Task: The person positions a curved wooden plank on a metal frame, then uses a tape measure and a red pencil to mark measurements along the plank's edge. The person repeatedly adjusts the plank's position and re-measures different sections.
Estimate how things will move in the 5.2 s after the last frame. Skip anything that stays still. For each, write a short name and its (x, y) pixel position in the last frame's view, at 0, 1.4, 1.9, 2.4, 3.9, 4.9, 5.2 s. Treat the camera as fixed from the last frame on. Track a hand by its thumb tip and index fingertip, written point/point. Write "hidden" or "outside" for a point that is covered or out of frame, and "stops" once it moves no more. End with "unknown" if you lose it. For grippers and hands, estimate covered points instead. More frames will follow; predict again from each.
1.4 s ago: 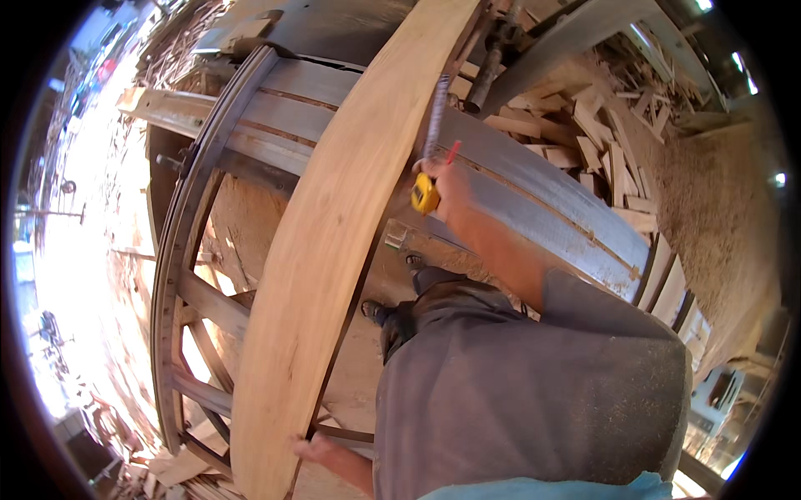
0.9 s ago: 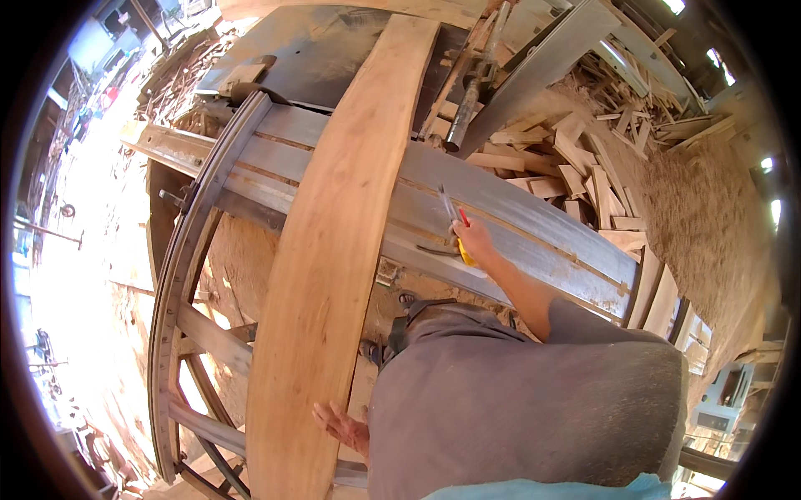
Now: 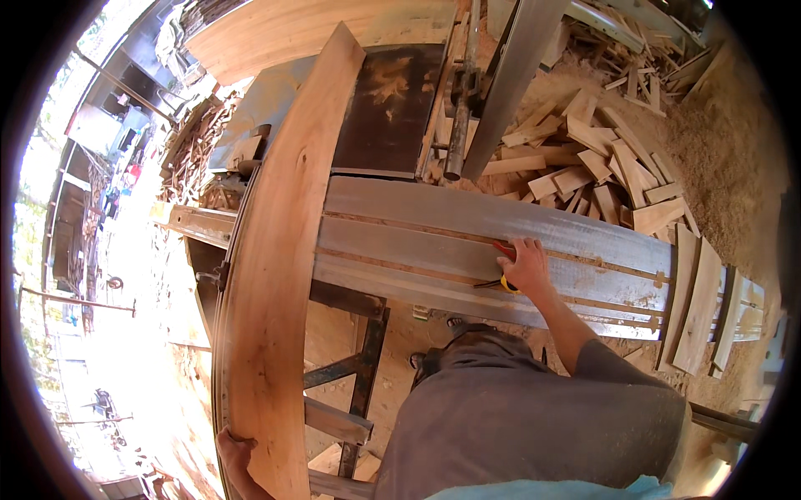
long wooden plank: (273, 250) (331, 321) (310, 259) (316, 248) (290, 266) (312, 285) (323, 285)
yellow tape measure: (509, 282) (458, 260) stops
red pencil: (503, 249) (432, 221) stops
metal sliding saw table with frame: (400, 240) (400, 240) (400, 240) (400, 240) (356, 238) (364, 231) (352, 227)
left hand: (254, 443)/(243, 432) (382, 437)/(367, 415) (350, 345)/(335, 316) (318, 384)/(321, 382) (298, 360)/(300, 361) (308, 382)/(304, 388) (297, 386)/(303, 389)
right hand: (505, 259)/(512, 242) (382, 328)/(380, 325) (381, 222)/(379, 221) (346, 230)/(339, 219) (318, 224)/(314, 217) (351, 130)/(351, 128) (315, 137)/(313, 136)

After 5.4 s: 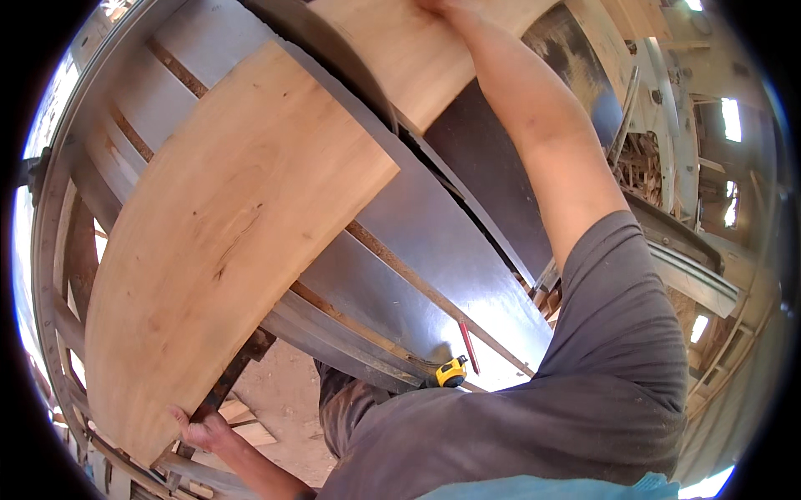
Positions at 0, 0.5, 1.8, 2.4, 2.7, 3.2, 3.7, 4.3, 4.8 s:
long wooden plank: (219, 237) (184, 237) (131, 359) (131, 359) (131, 359) (98, 417) (111, 416) (215, 347) (256, 425)
shorter wooden board: (419, 50) (588, 111) (379, 490) (174, 352) (142, 293) (140, 321) (130, 322) (167, 312) (243, 365)
left hand: (168, 406)/(169, 393) (161, 380)/(156, 371) (368, 411)/(362, 372) (144, 434)/(128, 399) (90, 398)/(83, 387) (178, 425)/(170, 416) (133, 379)/(135, 364) (144, 404)/(142, 384) (148, 434)/(144, 414)
right hand: outside (513, 145)/(519, 128) (474, 385)/(448, 369) (235, 383)/(236, 363) (187, 435)/(181, 421) (414, 83)/(424, 70) (470, 79)/(480, 75) (456, 79)/(465, 86) (517, 222)/(500, 219)

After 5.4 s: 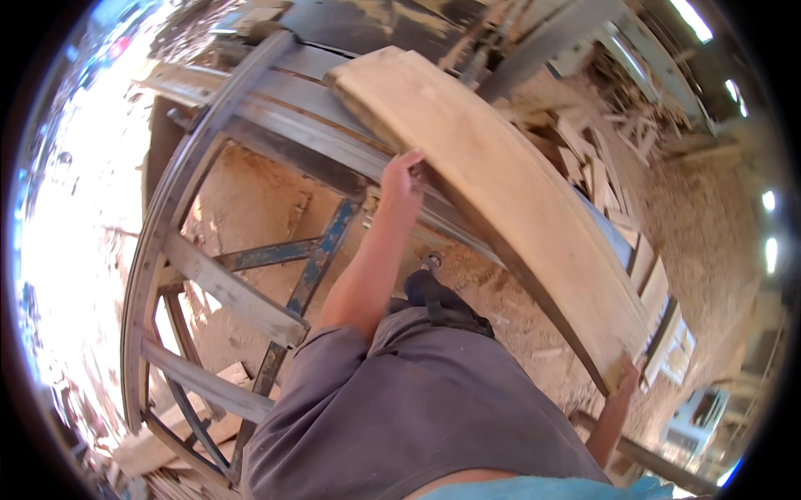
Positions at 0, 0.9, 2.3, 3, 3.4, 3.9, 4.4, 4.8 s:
long wooden plank: (494, 231) (411, 262) (382, 267) (386, 219) (346, 227) (346, 216) (330, 202) (323, 195)
shorter wooden board: (519, 187) (345, 247) (333, 250) (333, 190) (310, 187) (306, 184) (295, 171) (284, 169)
metal sliding saw table with frame: (319, 119) (319, 119) (319, 119) (319, 119) (319, 119) (442, 116) (420, 107) (414, 112)
left hand: (415, 157)/(414, 154) (287, 334)/(287, 322) (342, 373)/(318, 379) (303, 407)/(295, 404) (245, 420)/(247, 422) (251, 384)/(260, 383) (225, 366)/(241, 370) (227, 355)/(231, 365)
right hand: (627, 359)/(620, 354) (500, 326)/(490, 320) (299, 278)/(275, 250) (401, 113)/(406, 116) (388, 144)/(389, 133) (363, 130)/(359, 110) (351, 122)/(347, 105) (343, 122)/(338, 104)

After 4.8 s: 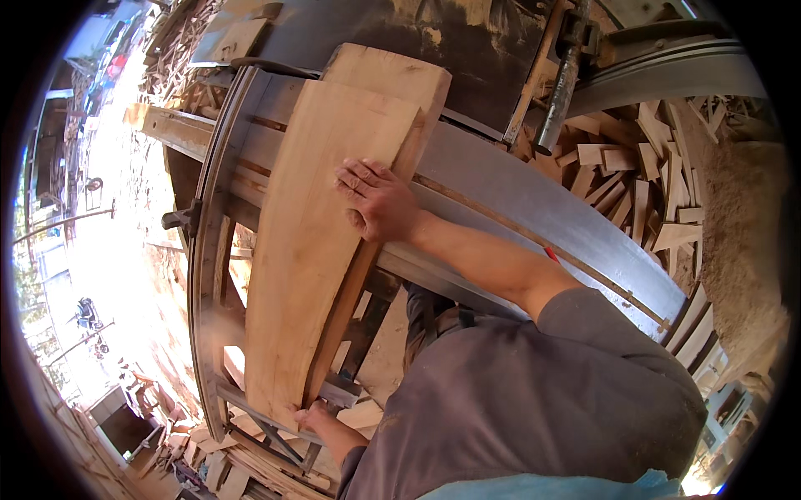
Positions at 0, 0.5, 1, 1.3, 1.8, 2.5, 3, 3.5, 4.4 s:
long wooden plank: (354, 269) (346, 264) (333, 270) (343, 275) (356, 308) (363, 299) (383, 267) (341, 334) (318, 374)
shorter wooden board: (307, 237) (304, 226) (296, 236) (307, 249) (312, 296) (320, 284) (335, 257) (302, 315) (287, 379)
metal sliding saw table with frame: (444, 212) (437, 210) (442, 217) (434, 230) (444, 263) (449, 242) (453, 240) (453, 240) (474, 253)
left hand: (290, 397)/(295, 399) (286, 385)/(297, 381) (288, 377)/(297, 372) (293, 376)/(299, 371) (321, 371)/(319, 372) (325, 369)/(333, 367) (325, 372)/(328, 364) (304, 378)/(304, 375) (360, 400)/(342, 401)
right hand: (353, 210)/(341, 184) (346, 200)/(335, 177) (342, 199)/(333, 179) (352, 193)/(341, 173) (366, 186)/(350, 175) (377, 165)/(362, 154) (413, 217)/(416, 209) (382, 223)/(380, 211) (464, 293)/(464, 277)

